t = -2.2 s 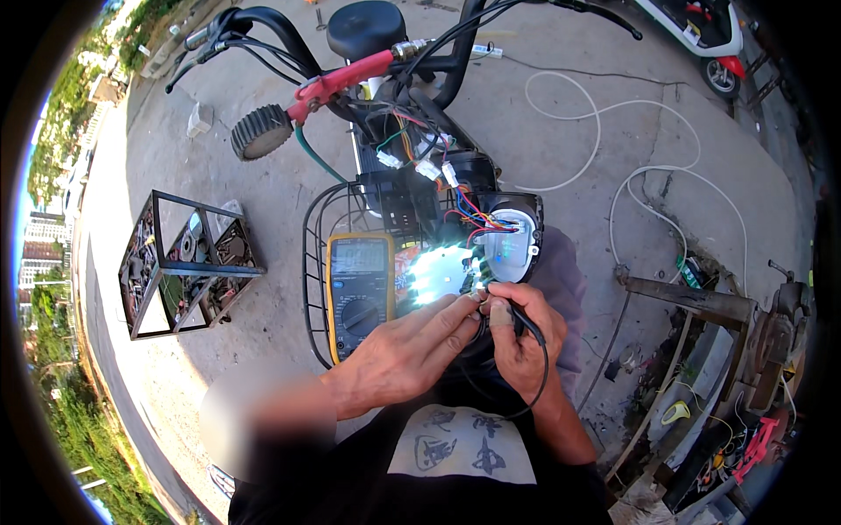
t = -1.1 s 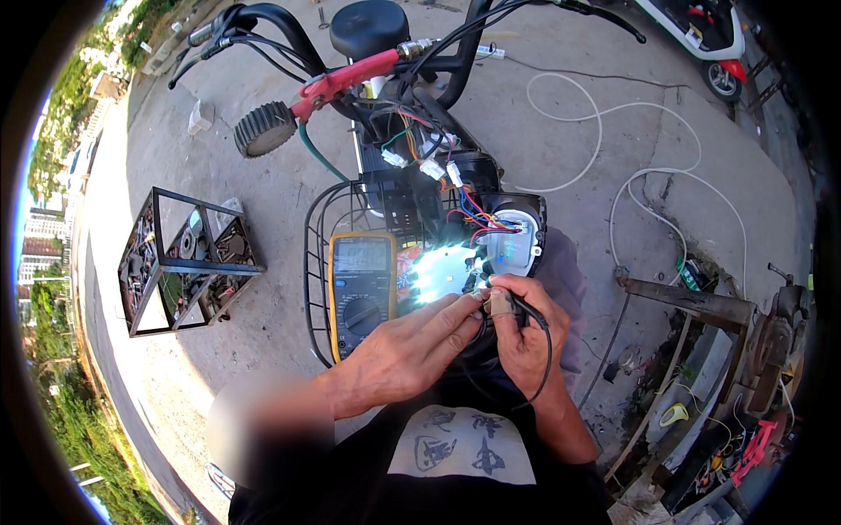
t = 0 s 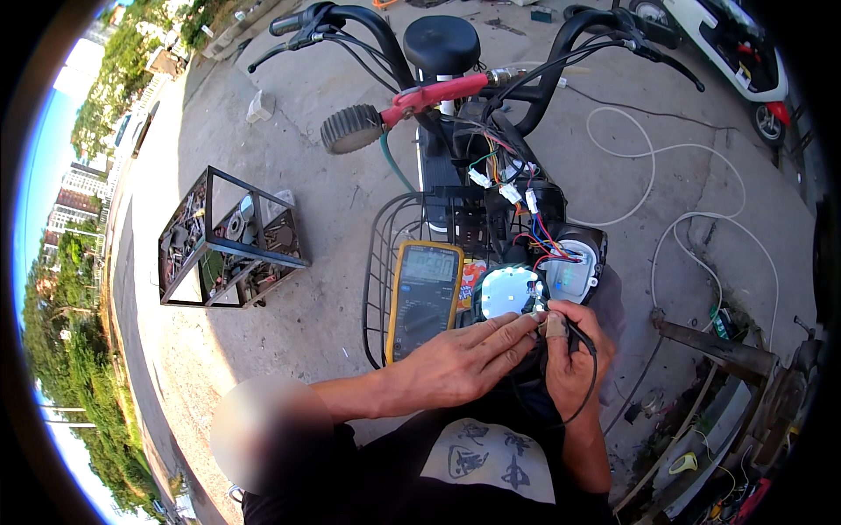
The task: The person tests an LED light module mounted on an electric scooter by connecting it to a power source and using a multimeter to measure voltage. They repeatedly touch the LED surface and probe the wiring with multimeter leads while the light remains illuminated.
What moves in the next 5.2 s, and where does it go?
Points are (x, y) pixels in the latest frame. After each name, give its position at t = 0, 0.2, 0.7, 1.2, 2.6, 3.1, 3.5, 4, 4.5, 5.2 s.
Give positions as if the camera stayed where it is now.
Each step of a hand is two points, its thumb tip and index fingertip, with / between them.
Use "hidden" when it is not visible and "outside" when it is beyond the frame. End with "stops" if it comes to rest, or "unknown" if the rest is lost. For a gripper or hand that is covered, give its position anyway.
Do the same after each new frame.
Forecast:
black multimeter probe with lead: (574, 328) (574, 327) (584, 310) (581, 313) (584, 301) (580, 297) stops
right hand: (549, 319)/(555, 305) (554, 317)/(557, 304) (573, 311)/(572, 289) (563, 311)/(565, 294) (552, 299)/(554, 284) (546, 297)/(550, 286) stops

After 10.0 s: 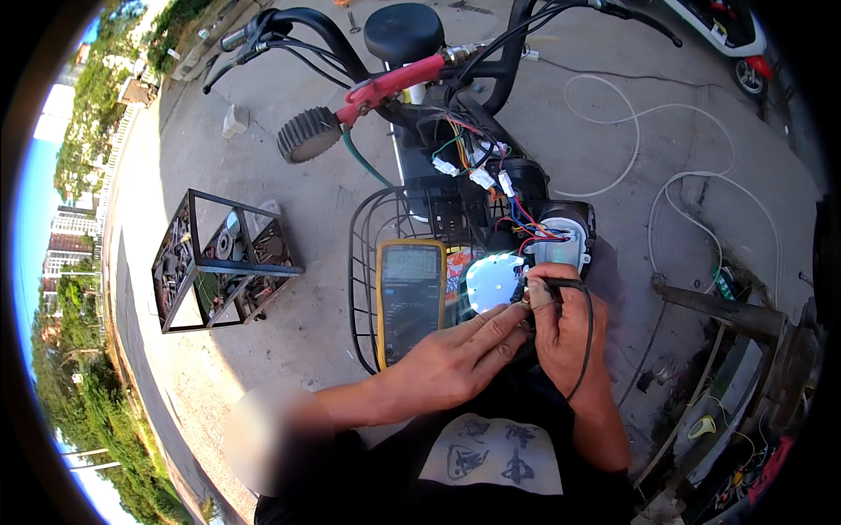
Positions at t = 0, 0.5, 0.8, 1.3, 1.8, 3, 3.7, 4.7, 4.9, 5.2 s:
yellow digital multimeter: (410, 299) (410, 299) (410, 299) (410, 299) (410, 299) (492, 370) hidden outside stops
black multimeter probe with lead: (561, 282) (582, 316) (580, 331) (586, 342) (577, 410) (602, 386) hidden hidden hidden hidden
left hand: (492, 357)/(523, 325) (493, 359)/(526, 331) (514, 387)/(548, 368) (530, 407)/(558, 396) (532, 407)/(566, 396) (492, 449)/(460, 442) (498, 345)/(504, 290) (497, 318)/(481, 241) (497, 312)/(484, 240) (480, 323)/(466, 245)
right hand: (530, 288)/(535, 277) (550, 304)/(555, 284) (557, 349)/(550, 323) (559, 365)/(558, 342) (550, 424)/(562, 382) (600, 421)/(601, 356) unknown

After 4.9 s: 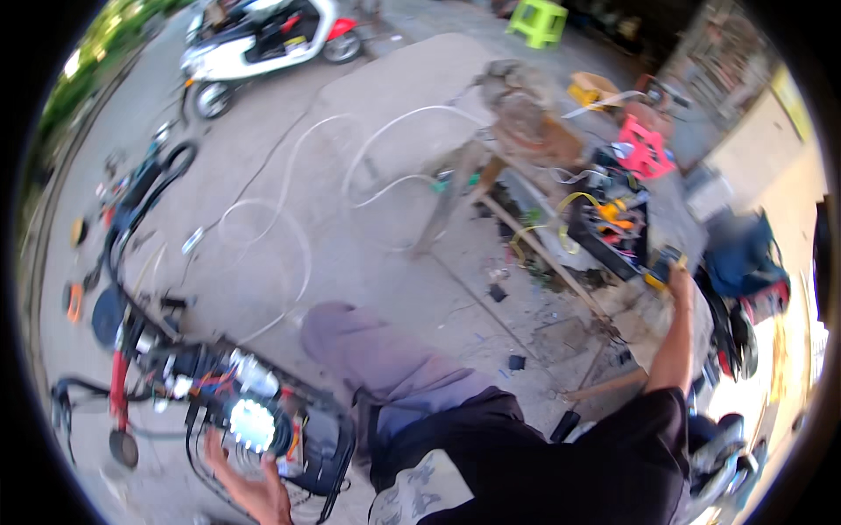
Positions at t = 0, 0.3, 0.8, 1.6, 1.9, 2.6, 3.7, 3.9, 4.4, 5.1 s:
yellow digital multimeter: (665, 268) (663, 276) (656, 291) hidden hidden hidden hidden hidden hidden hidden
round LED light board: (252, 424) (252, 424) (257, 420) (240, 423) (220, 418) (219, 424) (230, 414) (232, 414) stops
left hand: (275, 435)/(220, 413) (289, 448)/(227, 424) (290, 443)/(229, 407) (268, 439)/(228, 410) (218, 432)/(221, 420) (196, 433)/(220, 417) (252, 434)/(228, 418) (255, 435)/(229, 419) (245, 428)/(233, 423) (244, 425)/(227, 424)
right hand: (659, 255)/(661, 259) (656, 226)/(662, 227) (671, 169)/(673, 152) (260, 402)/(233, 379) (253, 413)/(224, 387) (249, 440)/(216, 394) (258, 431)/(235, 386) (259, 421)/(234, 382) (270, 418)/(239, 388) (273, 421)/(245, 397)

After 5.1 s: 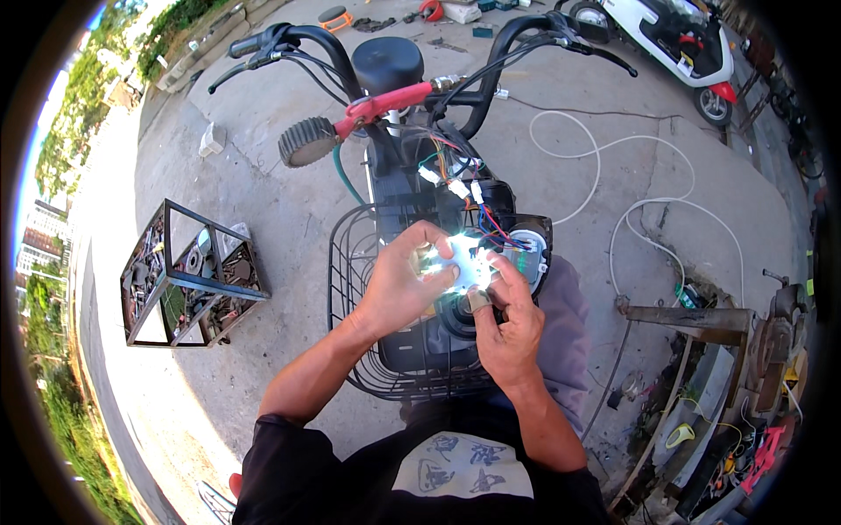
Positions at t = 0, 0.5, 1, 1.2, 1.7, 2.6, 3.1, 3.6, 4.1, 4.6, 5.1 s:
left hand: (451, 273)/(442, 256) (453, 271)/(434, 257) (452, 273)/(431, 258) (452, 272)/(432, 256) (452, 272)/(430, 257) (447, 265)/(438, 233) (447, 270)/(445, 230) stops
right hand: (476, 301)/(488, 262) (476, 301)/(486, 263) (477, 297)/(488, 260) (477, 298)/(488, 260) (475, 304)/(483, 266) (477, 295)/(494, 255) (454, 288)/(458, 252) (447, 281)/(455, 253) (448, 280)/(459, 254) (445, 279)/(453, 251) (440, 276)/(447, 250)

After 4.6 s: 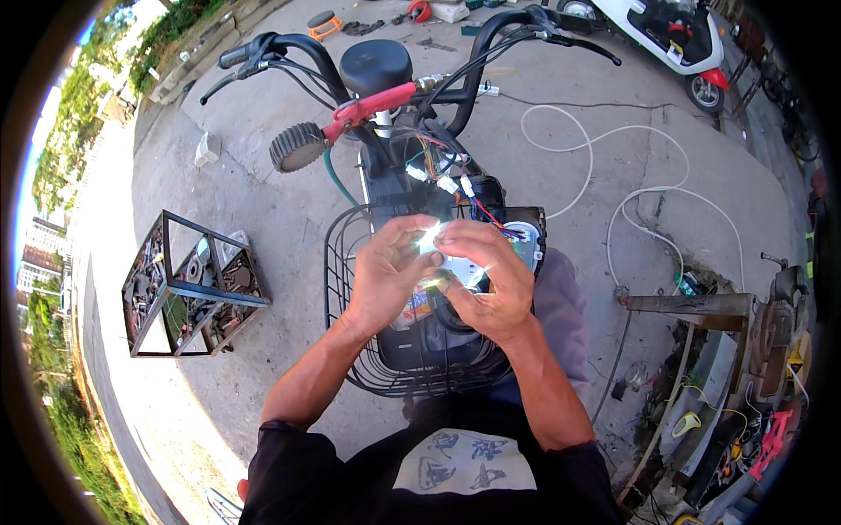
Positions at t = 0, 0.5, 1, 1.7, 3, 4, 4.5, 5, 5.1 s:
round LED light board: (452, 259) (453, 261) (459, 259) (445, 237) (449, 239) (445, 241) (447, 245) stops
left hand: (436, 256)/(433, 222) (436, 259)/(433, 222) (441, 286)/(443, 221) (415, 234)/(432, 248) (421, 249)/(427, 228) (424, 265)/(423, 216) (426, 269)/(431, 224) (423, 273)/(452, 230) (423, 272)/(453, 230)
right hand: (437, 274)/(442, 245) (432, 271)/(436, 245) (431, 263)/(446, 230) (490, 231)/(495, 201) (474, 263)/(483, 236) (469, 272)/(479, 233) (460, 283)/(482, 227) stops

